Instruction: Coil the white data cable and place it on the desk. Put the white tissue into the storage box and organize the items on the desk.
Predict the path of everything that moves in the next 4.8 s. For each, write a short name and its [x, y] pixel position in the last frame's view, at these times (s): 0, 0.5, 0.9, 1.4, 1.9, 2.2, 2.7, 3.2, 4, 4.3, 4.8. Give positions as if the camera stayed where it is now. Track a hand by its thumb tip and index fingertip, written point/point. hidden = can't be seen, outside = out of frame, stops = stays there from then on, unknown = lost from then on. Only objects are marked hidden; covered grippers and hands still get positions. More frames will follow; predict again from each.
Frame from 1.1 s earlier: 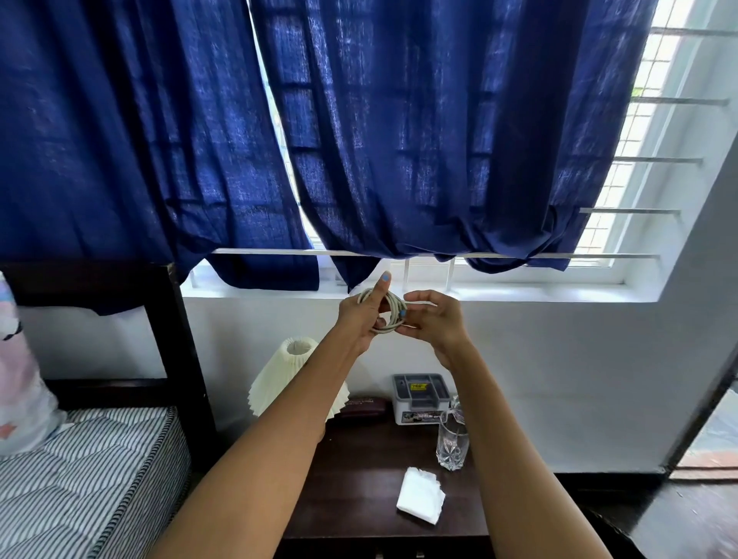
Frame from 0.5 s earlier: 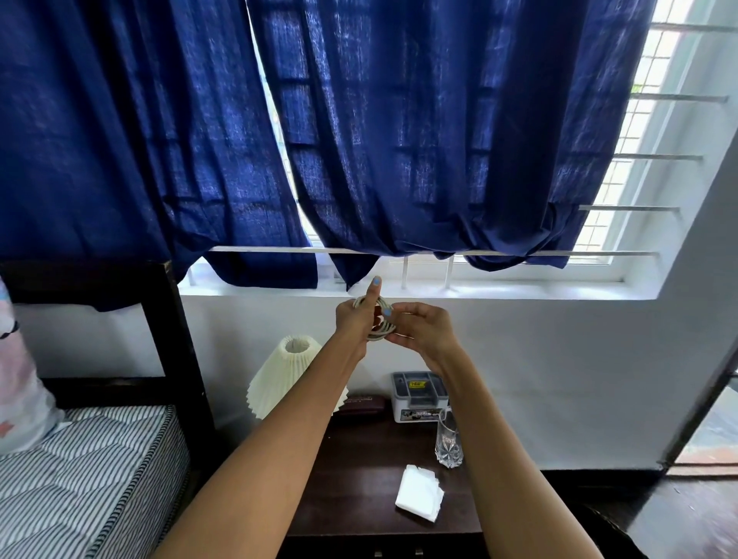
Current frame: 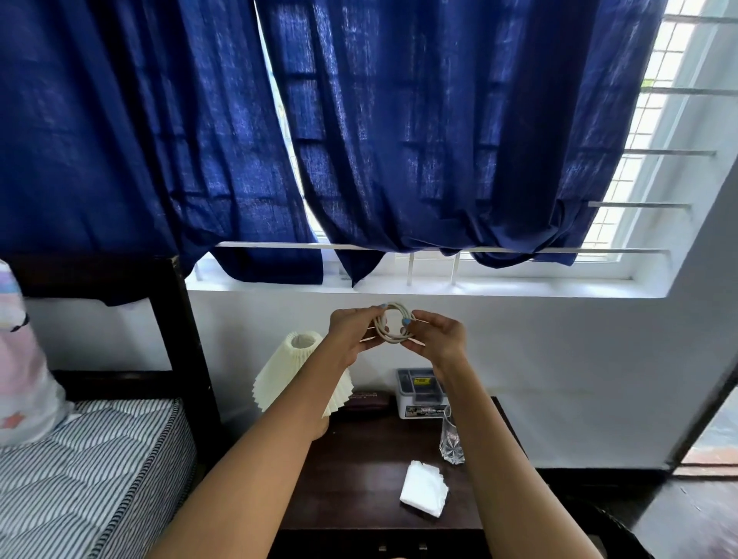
coiled white data cable: [393, 323] [383, 379] [377, 439] [340, 469] [316, 459] stops
folded white tissue: [424, 488] [424, 488] [424, 488] [424, 488] [424, 488] [424, 488] [424, 488] [424, 488] [425, 483] [422, 482] [408, 440]
left hand: [387, 311]/[384, 318] [377, 382]/[375, 375] [369, 441]/[362, 433] [329, 472]/[329, 466] [307, 467]/[304, 462] [301, 469]/[295, 465] [304, 473]/[297, 465] [313, 466]/[297, 470] [411, 515]/[415, 506] [408, 503]/[410, 488] [395, 474]/[396, 463]
right hand: [404, 324]/[408, 318] [394, 377]/[399, 375] [383, 439]/[389, 434] [351, 460]/[351, 460] [333, 458]/[328, 448] [322, 460]/[320, 447] [317, 467]/[320, 449] [353, 460]/[346, 443] [431, 500]/[446, 495] [417, 495]/[426, 500] [415, 458]/[411, 457]

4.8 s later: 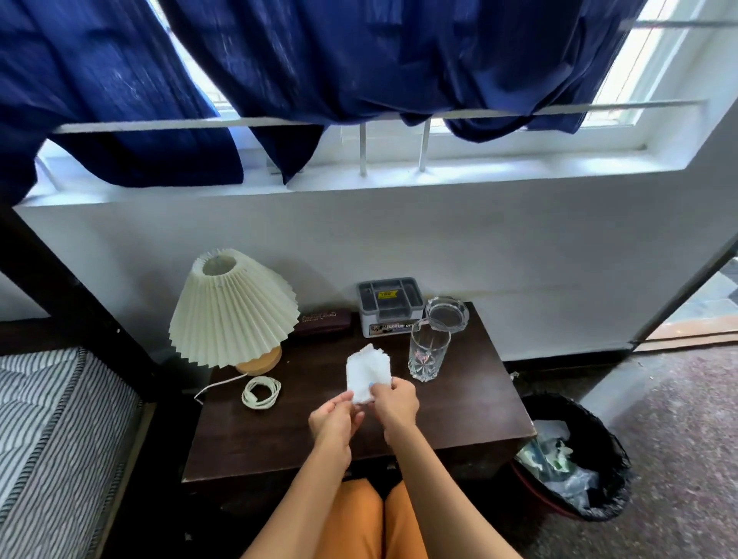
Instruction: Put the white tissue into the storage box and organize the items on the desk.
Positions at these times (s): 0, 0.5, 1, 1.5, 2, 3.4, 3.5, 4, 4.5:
folded white tissue: [368, 371] [427, 273] [416, 278] [406, 287] [411, 287] [414, 293] stops
clear drinking glass: [427, 352] [427, 352] [427, 352] [427, 352] [427, 352] [439, 337] [446, 325] [455, 289] [455, 292]
left hand: [353, 410]/[355, 396] [363, 362]/[367, 357] [371, 355]/[375, 351] [369, 365]/[372, 362] [372, 366]/[373, 364] [415, 330]/[429, 339] [420, 319]/[437, 332] [430, 278]/[445, 286] [434, 277]/[443, 288]
right hand: [376, 391]/[371, 392] [435, 293]/[429, 284] [419, 305]/[417, 293] [401, 302]/[410, 307] [394, 295]/[406, 299] [423, 352]/[444, 334] [426, 340]/[450, 325] [438, 300]/[462, 290] [439, 302]/[460, 294]

